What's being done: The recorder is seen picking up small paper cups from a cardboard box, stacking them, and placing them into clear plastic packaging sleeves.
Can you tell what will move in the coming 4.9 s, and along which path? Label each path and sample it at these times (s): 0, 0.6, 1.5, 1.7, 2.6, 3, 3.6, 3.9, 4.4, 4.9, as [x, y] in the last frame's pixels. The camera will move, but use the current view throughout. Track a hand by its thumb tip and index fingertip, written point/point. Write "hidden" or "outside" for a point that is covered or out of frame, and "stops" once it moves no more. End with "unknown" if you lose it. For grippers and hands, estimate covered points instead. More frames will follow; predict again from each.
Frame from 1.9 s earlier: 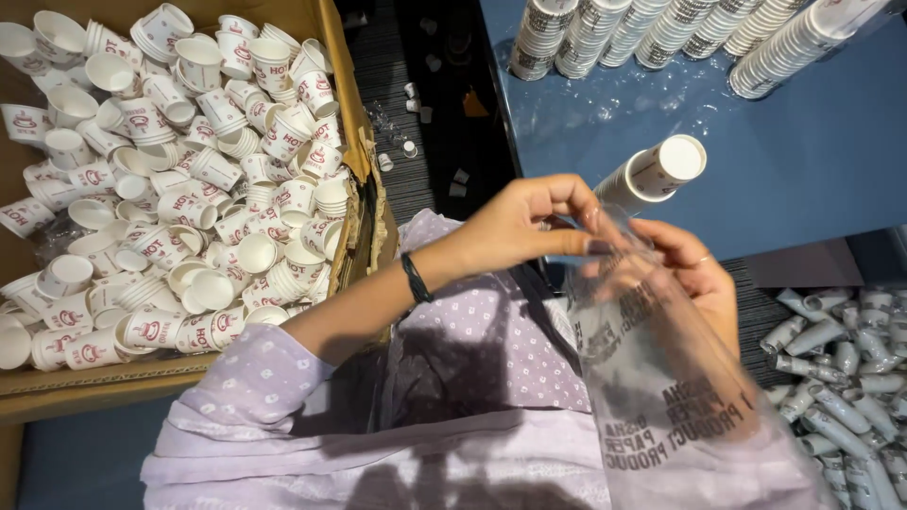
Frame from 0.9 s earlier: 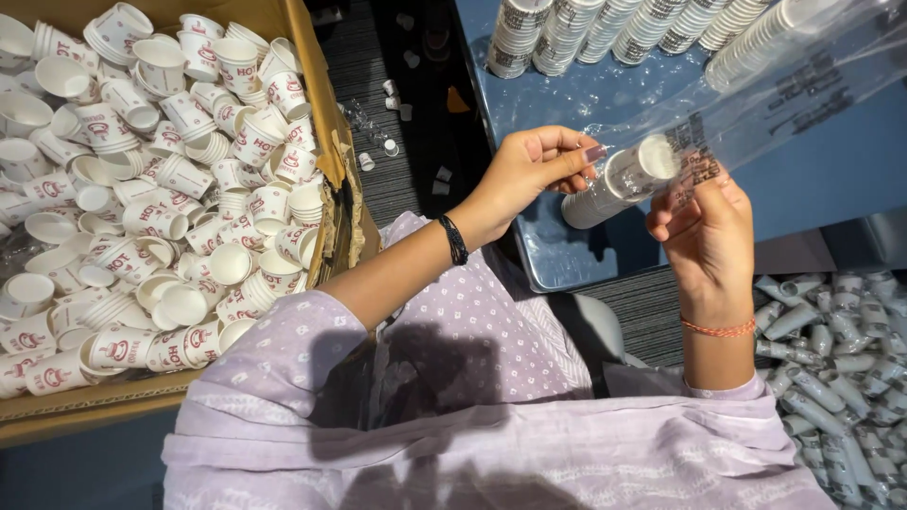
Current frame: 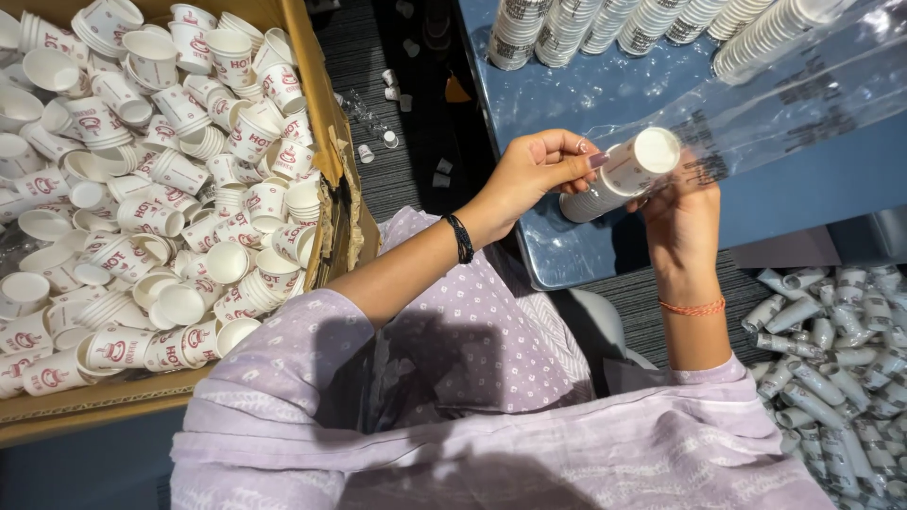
clear plastic sleeve: [737, 120] [650, 144] [583, 155] [609, 169] [590, 165] [593, 173] [597, 159] [714, 128] [744, 31] [702, 40]
tall stack of paper cups: [621, 174] [621, 174] [584, 154] [610, 168] [591, 165] [593, 172] [598, 159] [717, 128] [745, 31] [702, 40]
left hand: [591, 160]/[597, 158] [571, 171]/[585, 110] [589, 195]/[563, 124] [610, 245]/[572, 140] [575, 207]/[563, 193] [596, 253]/[583, 212] [583, 224]/[586, 209] [593, 244]/[604, 192] [592, 244]/[595, 208] [593, 233]/[572, 226]
right hand: [683, 154]/[667, 156] [623, 202]/[647, 159] [611, 229]/[610, 188] [648, 217]/[659, 193] [594, 228]/[597, 221] [615, 220]/[624, 200] [602, 218]/[597, 181] [647, 176]/[700, 141] [687, 86]/[739, 78] [688, 92]/[699, 69]

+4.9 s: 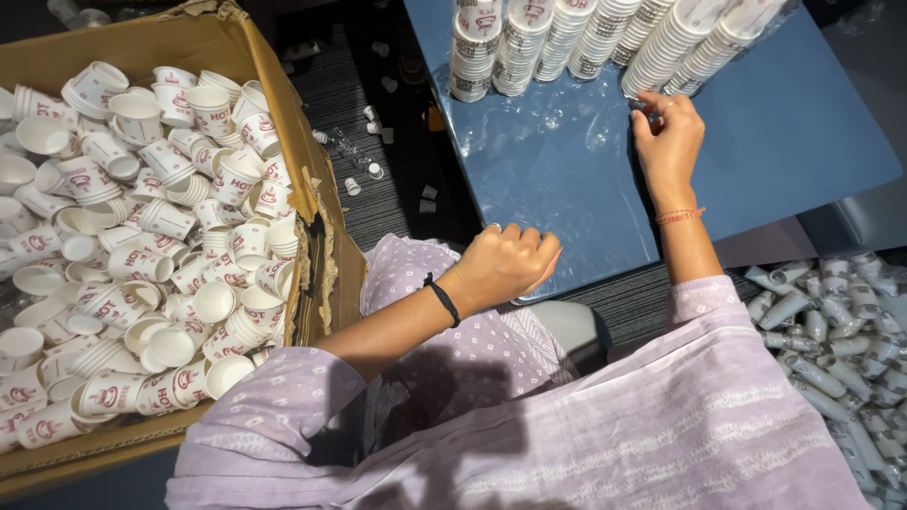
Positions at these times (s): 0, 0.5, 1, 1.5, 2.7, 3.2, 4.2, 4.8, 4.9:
bunch of paper cups: hidden hidden hidden hidden [139, 227] [369, 174] [464, 230] [482, 268] [486, 268]
left hand: [557, 251]/[536, 245] [293, 109]/[260, 109] [134, 205]/[95, 212] [192, 253]/[164, 237] [148, 229]/[121, 217] [354, 190]/[360, 171] [449, 234]/[458, 229] [471, 269]/[481, 261] [474, 271]/[485, 267]
right hand: [634, 114]/[641, 93] [599, 190]/[597, 174] [594, 193]/[597, 173] [606, 193]/[610, 175] [593, 191]/[595, 174] [558, 219]/[567, 188] [531, 245]/[539, 223] [490, 288]/[503, 247] [489, 279]/[500, 247]

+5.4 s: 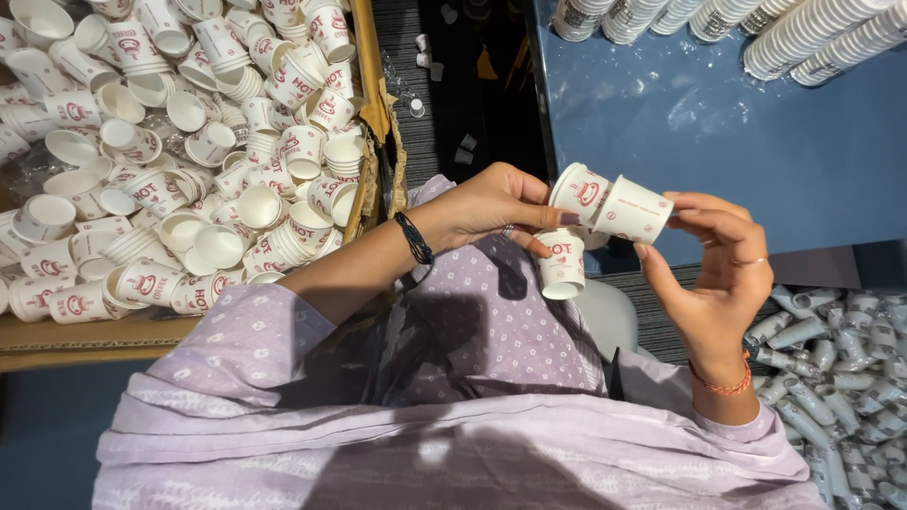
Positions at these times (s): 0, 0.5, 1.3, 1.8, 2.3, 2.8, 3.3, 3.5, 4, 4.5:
bunch of paper cups: [572, 224] [579, 214] [596, 214] [589, 178] [589, 188] [566, 163] [574, 176] [576, 169] [597, 223] [587, 190]
left hand: [565, 218]/[575, 219] [565, 209]/[576, 208] [571, 203]/[583, 208] [561, 170]/[578, 173] [568, 194]/[578, 183] [552, 176]/[556, 161] [559, 199]/[567, 183] [558, 183]/[568, 174] [573, 220]/[580, 228] [568, 190]/[575, 199]
right hand: [632, 241]/[678, 211] [678, 224]/[691, 205] [615, 241]/[651, 203] [667, 237]/[653, 188] [613, 254]/[635, 219] [657, 234]/[660, 187] [622, 245]/[655, 218] [661, 230]/[682, 195] [610, 252]/[653, 212] [681, 231]/[693, 201]

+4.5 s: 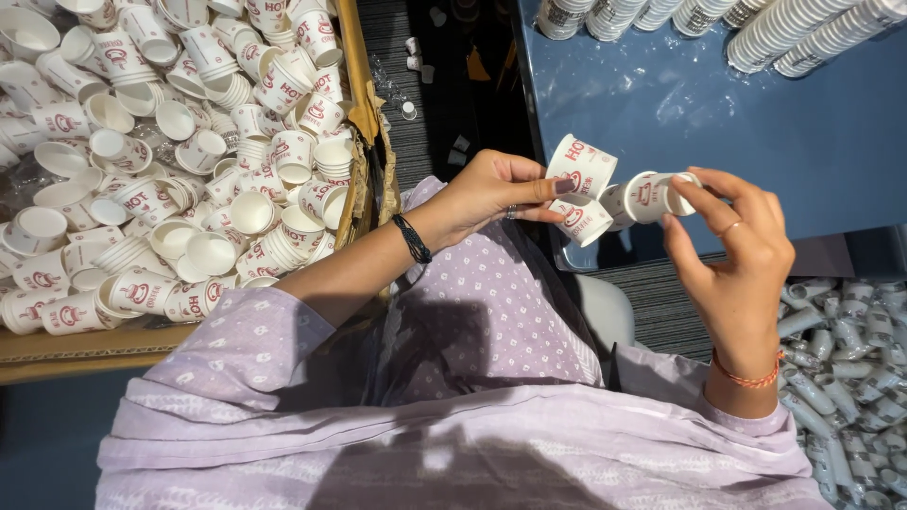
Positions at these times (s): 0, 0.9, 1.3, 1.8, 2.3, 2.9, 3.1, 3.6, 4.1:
bunch of paper cups: [580, 184] [588, 182] [641, 212] [633, 195] [622, 203] stops
left hand: [557, 184]/[565, 193] [561, 186]/[576, 194] [573, 219]/[588, 223] [569, 199]/[587, 216] [570, 178]/[583, 210] [352, 73]/[322, 51] [320, 111]/[262, 39] [299, 115]/[296, 62] [303, 123]/[237, 55]
right hand: [671, 220]/[681, 189] [635, 228]/[668, 179] [634, 240]/[680, 211] [670, 202]/[693, 183] [666, 215]/[672, 188] [705, 223]/[716, 203] [701, 227]/[711, 209] [694, 221]/[710, 202] [696, 222]/[714, 202]

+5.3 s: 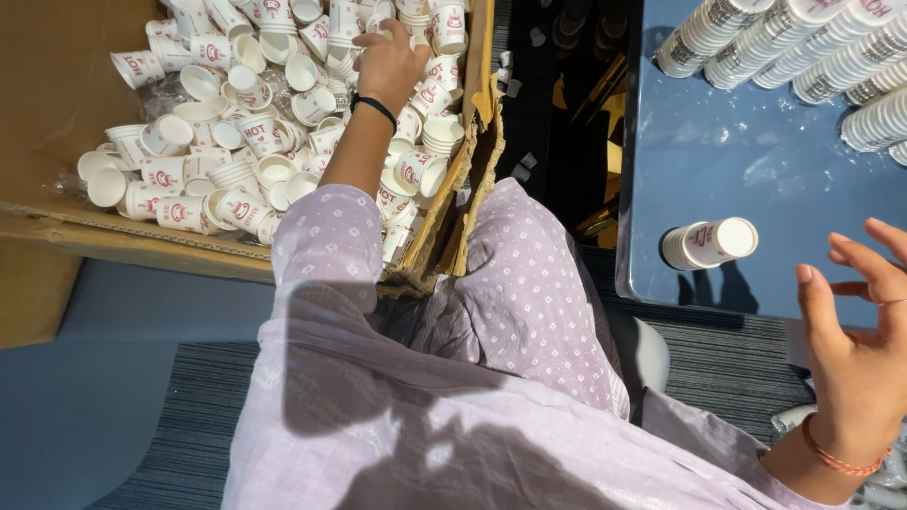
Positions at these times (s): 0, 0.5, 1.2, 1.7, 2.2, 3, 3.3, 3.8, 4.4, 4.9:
bunch of paper cups: [380, 40] [383, 26] [462, 18] [680, 267] [659, 220] [662, 240] [661, 254] [668, 203] [661, 248] [670, 236]
left hand: [397, 63]/[411, 44] [387, 63]/[383, 55] outside [646, 258]/[679, 240] [650, 222]/[677, 205] [645, 240]/[673, 230] [649, 249]/[678, 238] [645, 211]/[671, 199] [642, 247]/[663, 245] [644, 221]/[651, 211]
right hand: [806, 278]/[832, 259] [811, 275]/[837, 251] [813, 284]/[836, 264] [732, 330]/[844, 268] [734, 266]/[796, 236] [716, 279]/[760, 273] [685, 280]/[733, 265] [782, 259]/[817, 229] [712, 284]/[761, 263] [753, 263]/[804, 242]

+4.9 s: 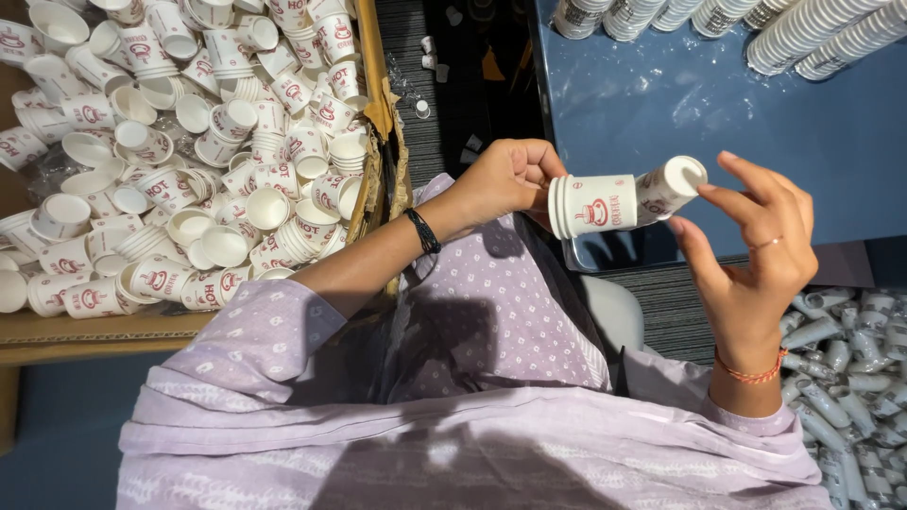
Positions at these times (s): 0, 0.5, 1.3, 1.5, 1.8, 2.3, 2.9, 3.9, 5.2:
bunch of paper cups: [592, 204] [590, 226] [590, 230] [597, 231] [594, 241] [597, 254] [690, 186] [669, 198] [669, 198]
left hand: [562, 196]/[566, 185] [563, 218]/[553, 211] [566, 220]/[571, 213] [565, 216]/[567, 211] [566, 222]/[569, 216] [571, 232]/[586, 218] [574, 233]/[599, 207] [261, 117]/[232, 80] [273, 140]/[259, 79]
right hand: [662, 220]/[699, 192] [665, 239]/[713, 197] [632, 262]/[674, 231] [684, 211]/[712, 183] [664, 221]/[682, 186] [603, 280]/[629, 236] [686, 214]/[682, 174] [753, 239]/[734, 255] [774, 237]/[801, 211]

